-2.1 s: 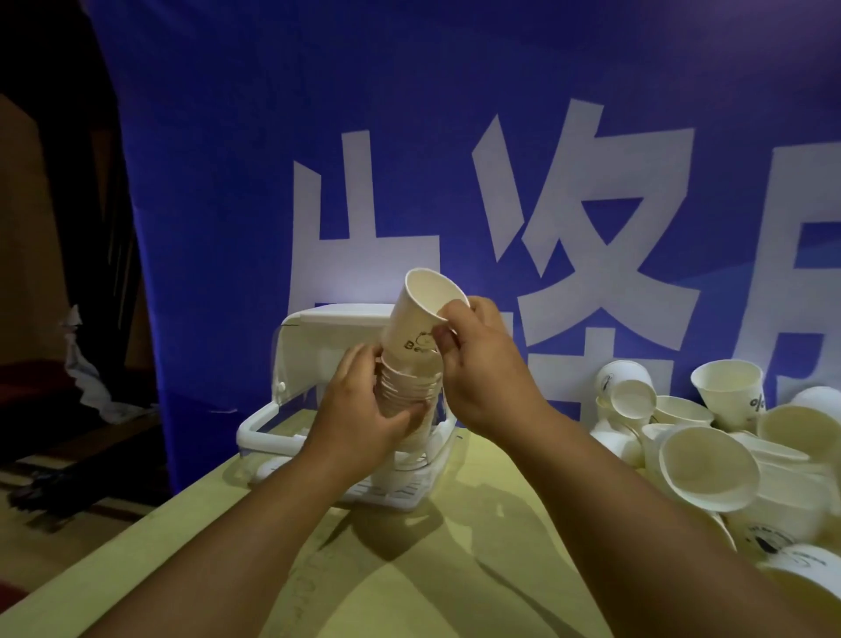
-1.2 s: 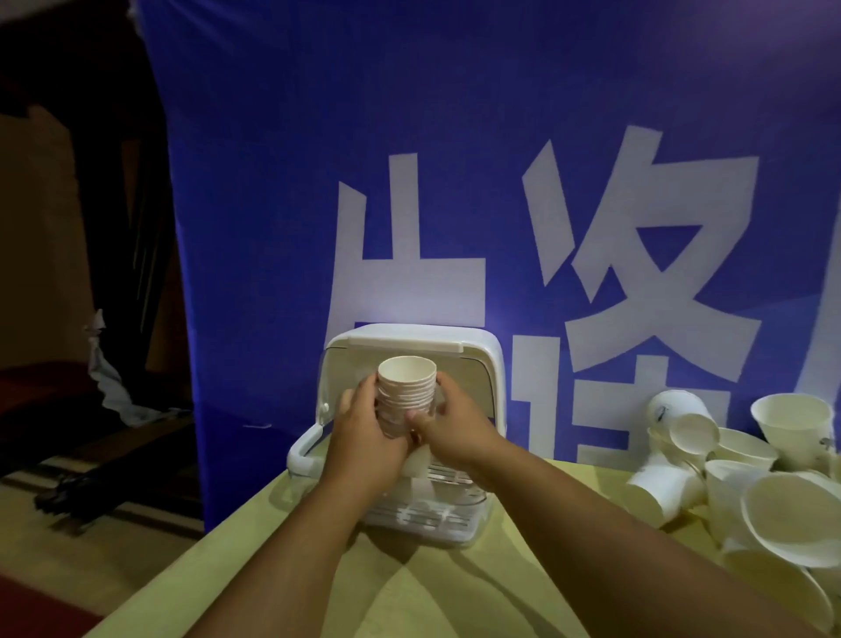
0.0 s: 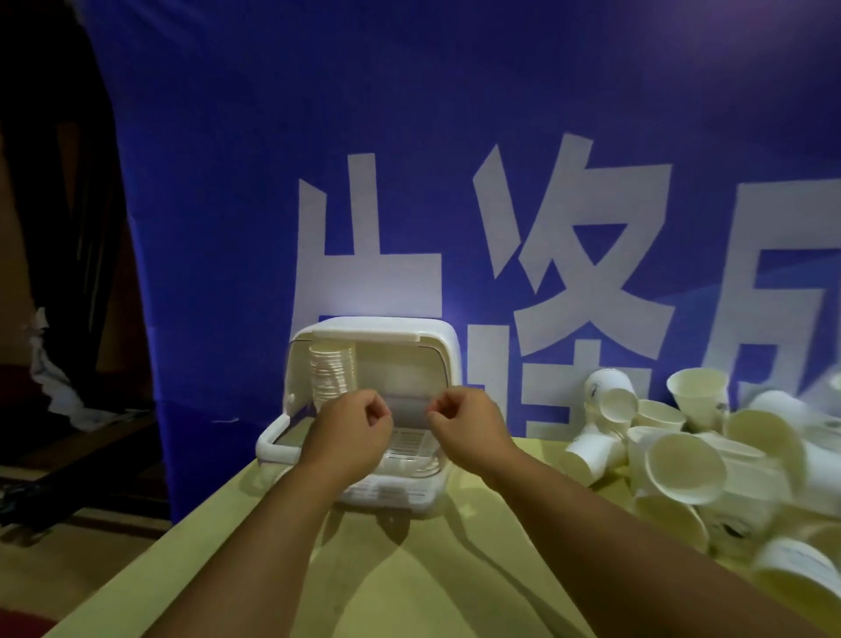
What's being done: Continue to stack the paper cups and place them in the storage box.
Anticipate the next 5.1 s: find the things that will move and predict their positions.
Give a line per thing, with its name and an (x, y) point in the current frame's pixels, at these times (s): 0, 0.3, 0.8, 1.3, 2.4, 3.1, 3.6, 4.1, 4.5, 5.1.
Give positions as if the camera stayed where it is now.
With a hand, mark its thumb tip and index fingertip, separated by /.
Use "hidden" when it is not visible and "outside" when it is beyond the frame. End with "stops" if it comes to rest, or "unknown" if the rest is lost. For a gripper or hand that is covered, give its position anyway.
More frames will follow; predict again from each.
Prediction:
paper cup with bunny print: (671, 522) (671, 522) (651, 520) (588, 488) (417, 460) (416, 473) (415, 457) stops
white paper cup with round logo: (683, 466) (683, 466) (678, 464) (655, 441) (436, 396) (417, 436) stops
paper cup with HELLO smiley: (591, 455) (591, 455) (591, 455) (591, 455) (591, 455) (591, 455) (591, 455) (589, 448) (545, 424) (391, 392)
paper cup with whale logo: (611, 397) (611, 397) (611, 397) (611, 397) (611, 397) (611, 397) (611, 397) (617, 385) (586, 364) (509, 379)
left hand: (385, 417)/(391, 419) (487, 459)/(490, 470) (647, 550)/(661, 509) (585, 509)/(580, 485) (402, 435)/(403, 439) (406, 438)/(403, 416) (546, 478)/(537, 452) (599, 457)/(580, 434) (544, 444)/(520, 405) (403, 416)/(360, 350)
right hand: (429, 410)/(424, 412) (554, 460)/(551, 468) (673, 490)/(684, 466) (625, 482)/(651, 427) (451, 406)/(448, 396) (428, 467)/(422, 420) (586, 407)/(599, 380) (599, 434)/(599, 385) (599, 366)/(603, 353) (518, 388)/(541, 397)

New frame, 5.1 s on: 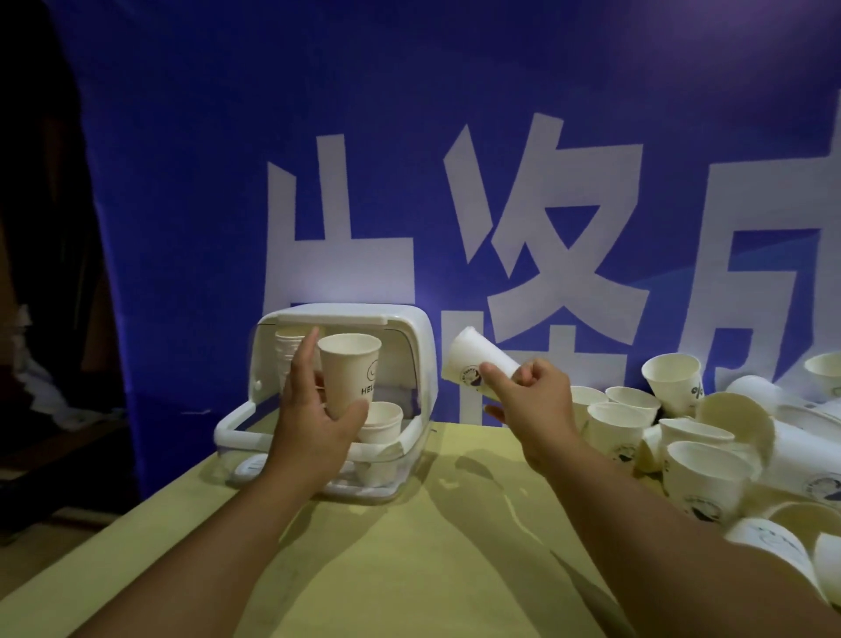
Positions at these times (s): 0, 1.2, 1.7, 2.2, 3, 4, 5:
paper cup with HELLO smiley: (350, 372) (372, 413) hidden hidden hidden hidden hidden
paper cup with whale logo: (478, 363) (413, 379) (387, 380) (369, 409) hidden hidden hidden
paper cup with HELLO smiley: (773, 553) (773, 553) (773, 553) (773, 553) (773, 553) (480, 381) (368, 411)
paper cup with whale logo: (707, 484) (707, 484) (707, 484) (707, 484) (707, 484) (566, 392) (398, 358)
left hand: (363, 399)/(316, 328) (400, 430)/(349, 343) (395, 423)/(361, 341) (362, 406)/(353, 390) (667, 560)/(679, 553) (449, 385)/(449, 386) (378, 411)/(365, 386)
right hand: (485, 371)/(509, 380) (394, 403)/(434, 345) (401, 395)/(416, 352) (392, 440)/(383, 391) (709, 458)/(700, 438) (589, 387)/(589, 379) (411, 352)/(409, 340)

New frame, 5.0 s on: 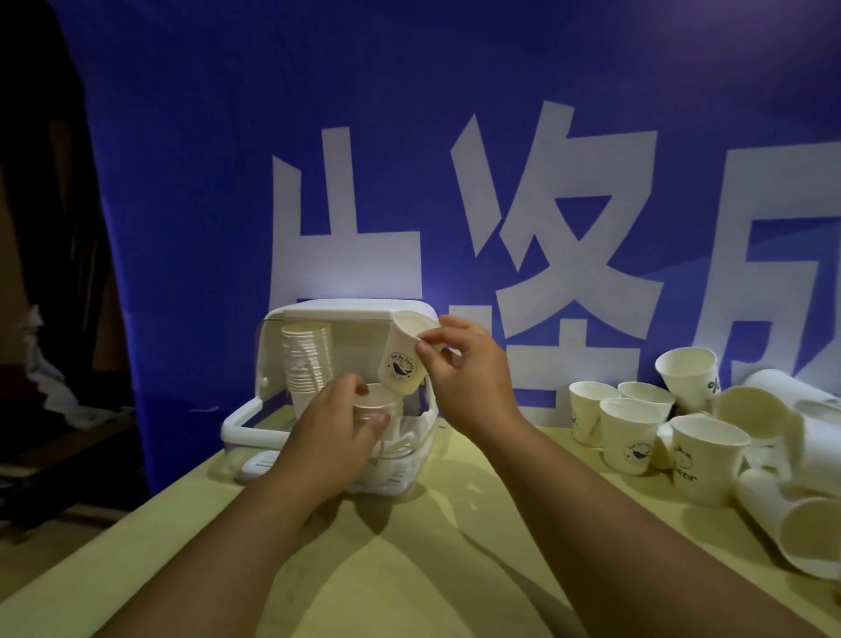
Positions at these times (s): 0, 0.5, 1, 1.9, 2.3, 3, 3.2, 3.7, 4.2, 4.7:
paper cup with whale logo: (406, 353) (377, 394) hidden hidden hidden hidden hidden hidden hidden hidden
white paper cup with small print: (591, 410) (591, 410) (591, 410) (593, 409) (532, 410) (352, 345) (360, 376) (375, 400) hidden hidden
paper cup with whale logo: (629, 434) (629, 434) (629, 434) (627, 421) (619, 411) (470, 348) (424, 331) (394, 355) (373, 391) hidden
left hand: (386, 406)/(373, 382) (378, 408)/(366, 372) (392, 388)/(388, 402) (600, 423)/(596, 398) (528, 403)/(525, 411) (332, 361)/(336, 373) (337, 372)/(340, 391) (392, 407)/(353, 363) (374, 403)/(353, 364) (443, 408)/(439, 406)
right hand: (419, 346)/(417, 334) (403, 396)/(389, 381) (468, 397)/(469, 397) (623, 439)/(625, 409) (619, 425)/(616, 407) (488, 356)/(485, 350) (444, 330)/(439, 326) (413, 357)/(409, 347) (407, 426)/(382, 381) (547, 405)/(539, 402)

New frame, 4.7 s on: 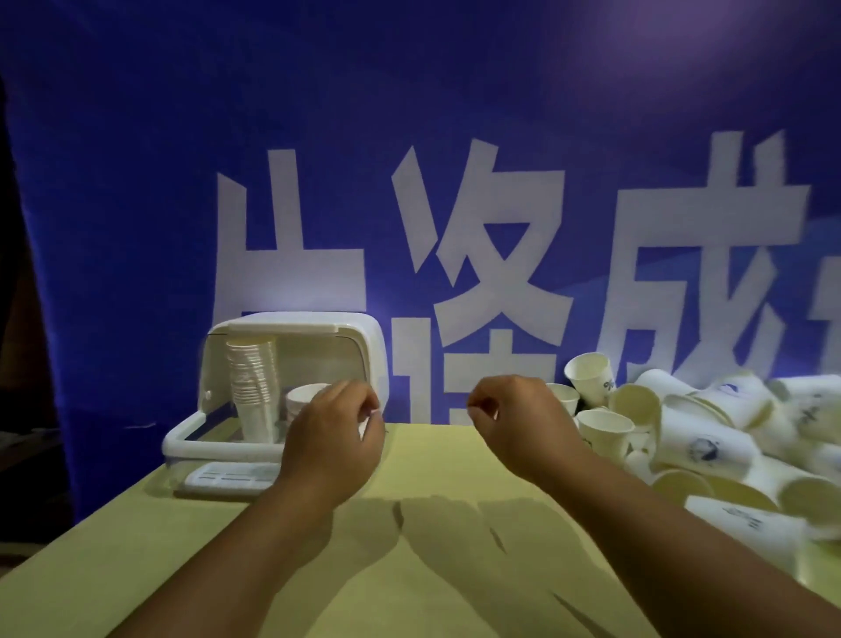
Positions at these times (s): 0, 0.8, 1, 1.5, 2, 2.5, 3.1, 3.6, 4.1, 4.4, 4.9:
paper cup with Hi bunny print: (749, 534) (761, 553) (749, 556) (521, 454) (296, 360) (291, 362) (330, 384) (393, 451) (398, 465) (396, 472) (396, 472)
paper cup with whale logo: (704, 445) (696, 438) (699, 422) (616, 388) (416, 353) (380, 366) (393, 381) (439, 439) stops
short stack of paper cups: (305, 404) (305, 404) (305, 404) (305, 404) (305, 404) (305, 404) (305, 404) (305, 404) (337, 415) (352, 421) (330, 399)
left hand: (381, 413)/(377, 411) (743, 563)/(761, 503) (727, 562)/(739, 509) (530, 503)/(526, 411) (319, 385)/(271, 335) (300, 386)/(294, 385) (335, 398)/(327, 408) (406, 458)/(386, 447) (391, 417)/(377, 425) (350, 406)/(333, 404) (336, 425)/(328, 386)
right hand: (468, 406)/(463, 404) (698, 462)/(694, 425) (695, 456)/(702, 402) (586, 409)/(615, 363) (386, 371)/(430, 314) (366, 372)/(392, 348) (390, 377)/(401, 370) (437, 437)/(450, 415) (427, 415)/(432, 399) (396, 385)/(395, 386) (358, 404)/(369, 371)

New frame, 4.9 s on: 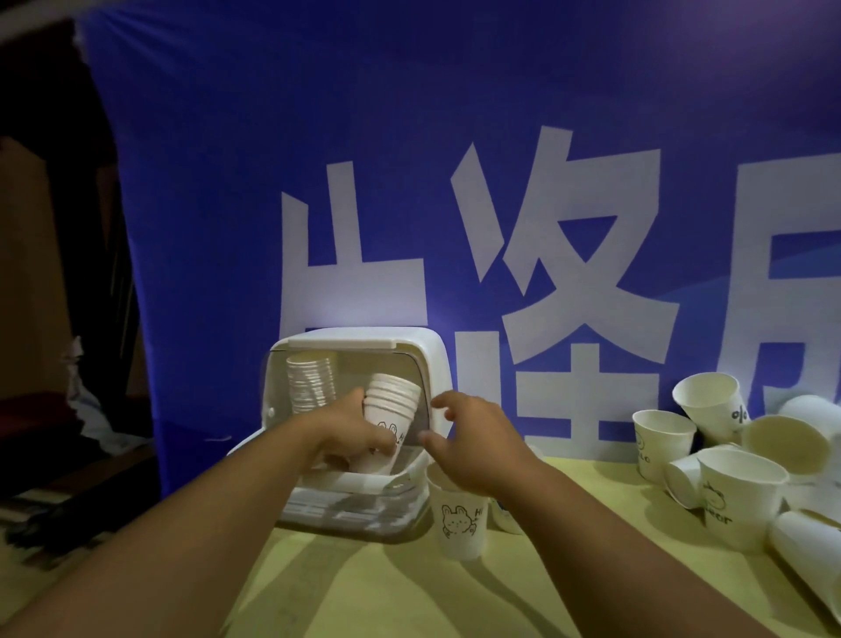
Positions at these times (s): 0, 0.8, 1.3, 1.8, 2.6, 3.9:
paper cup with Hi bunny print: (459, 513) (459, 513) (457, 510) (362, 359) (382, 430) hidden
paper cup with whale logo: (506, 516) (506, 516) (502, 492) (438, 390) (360, 393) hidden
short stack of paper cups: (385, 422) (378, 450) stops
paper cup with Dear print: (740, 496) (740, 496) (740, 496) (740, 496) (740, 496) (728, 478)
left hand: (393, 451)/(385, 407) (393, 436)/(381, 410) (459, 494)/(462, 469) (345, 373)/(347, 384) (402, 443)/(353, 369) (590, 489)/(595, 464)
right hand: (415, 429)/(428, 391) (406, 452)/(388, 411) (516, 486)/(522, 463) (470, 378)/(472, 372) (419, 391)/(414, 377) (723, 489)/(722, 470)

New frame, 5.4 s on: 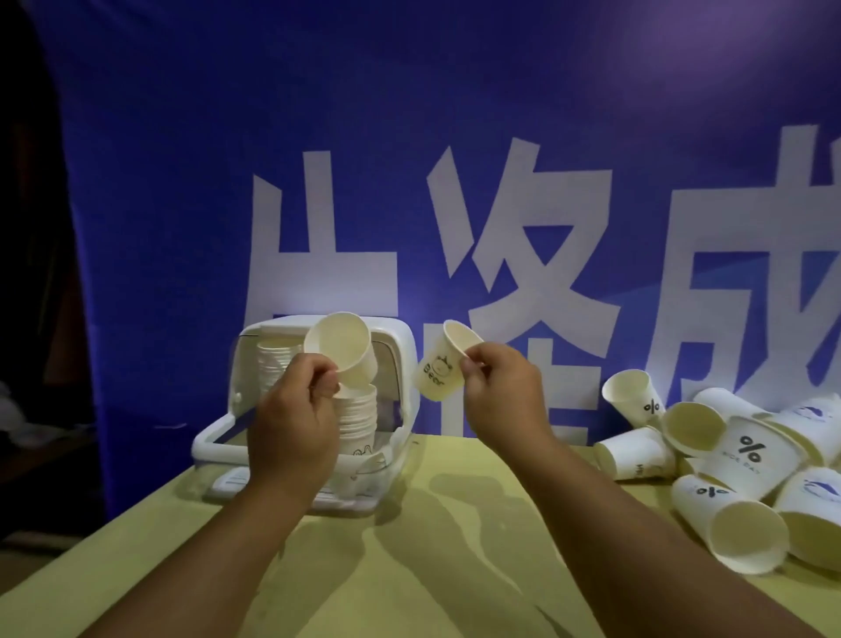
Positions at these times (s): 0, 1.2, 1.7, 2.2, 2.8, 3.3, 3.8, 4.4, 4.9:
white paper cup with line drawing: (342, 350) (355, 412) hidden hidden hidden hidden hidden hidden hidden
paper cup with Dear print: (447, 360) (368, 374) (359, 390) hidden hidden hidden hidden hidden hidden
paper cup with HELLO smiley: (636, 455) (636, 455) (636, 455) (636, 455) (636, 455) (637, 453) (508, 430) (325, 339) (330, 354)
paper cup with percent sign: (729, 524) (729, 524) (729, 524) (729, 524) (685, 518) (661, 492) (568, 435) (427, 339) (418, 337)
left hand: (330, 371)/(335, 375) (373, 413)/(335, 336) (362, 410)/(345, 373) (371, 419)/(363, 397) (593, 497)/(583, 450) (638, 484)/(618, 436) (518, 459)/(486, 376) (354, 378)/(296, 331) (326, 365)/(322, 367)
right hand: (466, 357)/(463, 352) (393, 387)/(382, 371) (387, 423)/(369, 377) (461, 414)/(460, 413) (706, 505)/(696, 469) (722, 486)/(715, 457) (643, 431)/(627, 419) (437, 348)/(453, 337) (435, 351)/(444, 332)

